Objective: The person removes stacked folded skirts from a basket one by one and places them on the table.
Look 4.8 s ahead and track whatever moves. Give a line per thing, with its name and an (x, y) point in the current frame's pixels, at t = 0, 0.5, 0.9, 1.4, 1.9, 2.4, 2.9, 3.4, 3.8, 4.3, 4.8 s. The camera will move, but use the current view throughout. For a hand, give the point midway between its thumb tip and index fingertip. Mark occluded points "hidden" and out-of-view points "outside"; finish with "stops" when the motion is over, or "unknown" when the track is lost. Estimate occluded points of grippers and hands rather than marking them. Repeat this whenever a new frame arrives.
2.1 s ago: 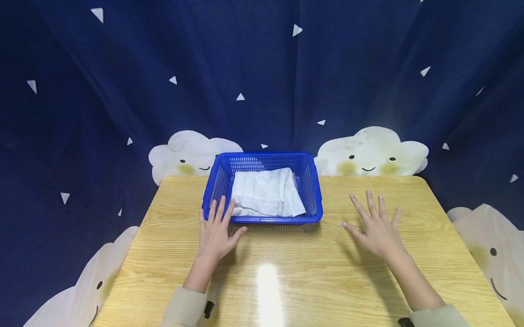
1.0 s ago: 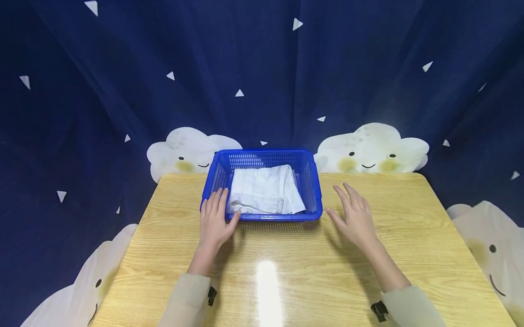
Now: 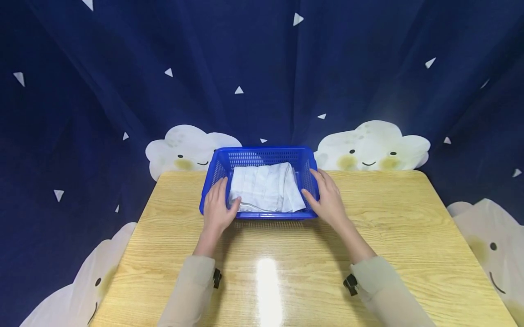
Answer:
left hand: (235, 187) (234, 183) (234, 178) (233, 173) (234, 172) (233, 174) (234, 177) (237, 178) stops
right hand: (309, 180) (300, 174) (295, 170) (292, 169) (292, 171) (291, 175) (289, 178) (288, 181) (286, 181) (284, 185) (285, 185)

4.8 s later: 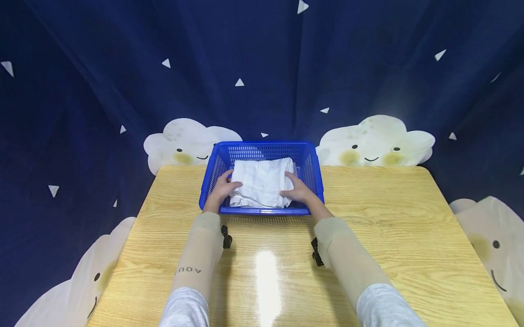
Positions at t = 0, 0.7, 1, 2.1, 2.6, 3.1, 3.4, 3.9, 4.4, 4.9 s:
white folded pleated skirt: (263, 183) (262, 183) (262, 182) (259, 176) (259, 172) (259, 170) (258, 170) (256, 174) (254, 181) (250, 188)
left hand: (239, 176) (239, 175) (239, 174) (235, 166) (234, 162) (232, 160) (231, 160) (228, 163) (224, 169) (220, 178)
right hand: (286, 181) (287, 182) (287, 182) (288, 172) (288, 168) (289, 166) (289, 166) (287, 169) (286, 175) (284, 184)

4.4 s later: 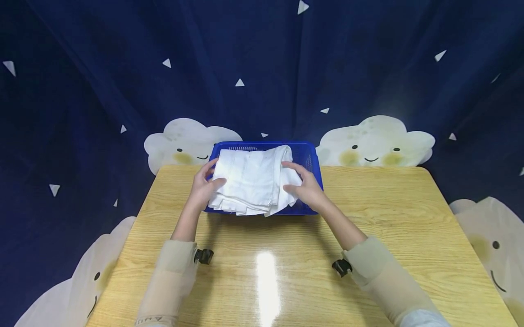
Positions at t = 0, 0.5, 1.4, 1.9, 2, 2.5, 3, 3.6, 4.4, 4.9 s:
white folded pleated skirt: (254, 181) (250, 188) (242, 206) (239, 217) (238, 219) (235, 228) (232, 238) (229, 246) (230, 255) (232, 257)
left hand: (224, 169) (220, 177) (211, 194) (206, 205) (205, 208) (200, 217) (196, 226) (193, 238) (196, 247) (198, 250)
right hand: (286, 175) (284, 184) (276, 203) (274, 216) (273, 218) (270, 226) (266, 237) (265, 247) (265, 257) (264, 260)

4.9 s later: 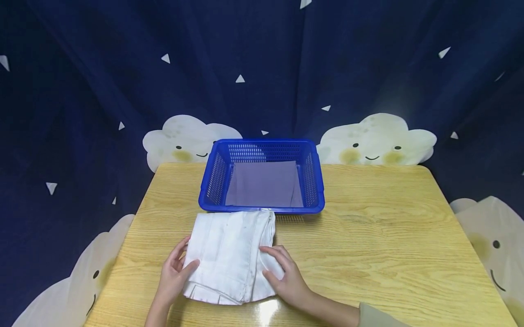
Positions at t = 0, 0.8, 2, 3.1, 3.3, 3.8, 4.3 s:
white folded pleated skirt: (232, 256) (236, 256) (242, 253) stops
left hand: (197, 249) (205, 247) (212, 244) stops
right hand: (264, 259) (269, 259) (273, 254) stops

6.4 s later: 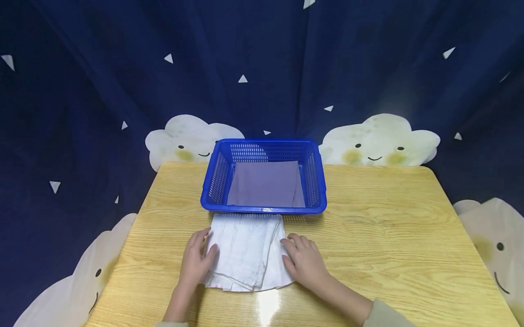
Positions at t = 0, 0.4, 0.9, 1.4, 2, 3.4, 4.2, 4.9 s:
left hand: (216, 237) (219, 229) (222, 214) (228, 201) (234, 191) (244, 174) stops
right hand: (285, 248) (289, 237) (291, 221) (291, 209) (292, 195) (291, 175) stops

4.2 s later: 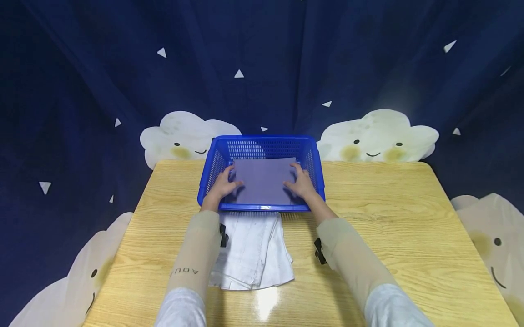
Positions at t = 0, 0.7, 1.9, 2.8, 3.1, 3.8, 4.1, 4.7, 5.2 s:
purple folded skirt: (264, 181) (264, 181) (264, 181) (264, 181) (264, 180) (264, 179) (264, 178) (267, 174) (270, 170)

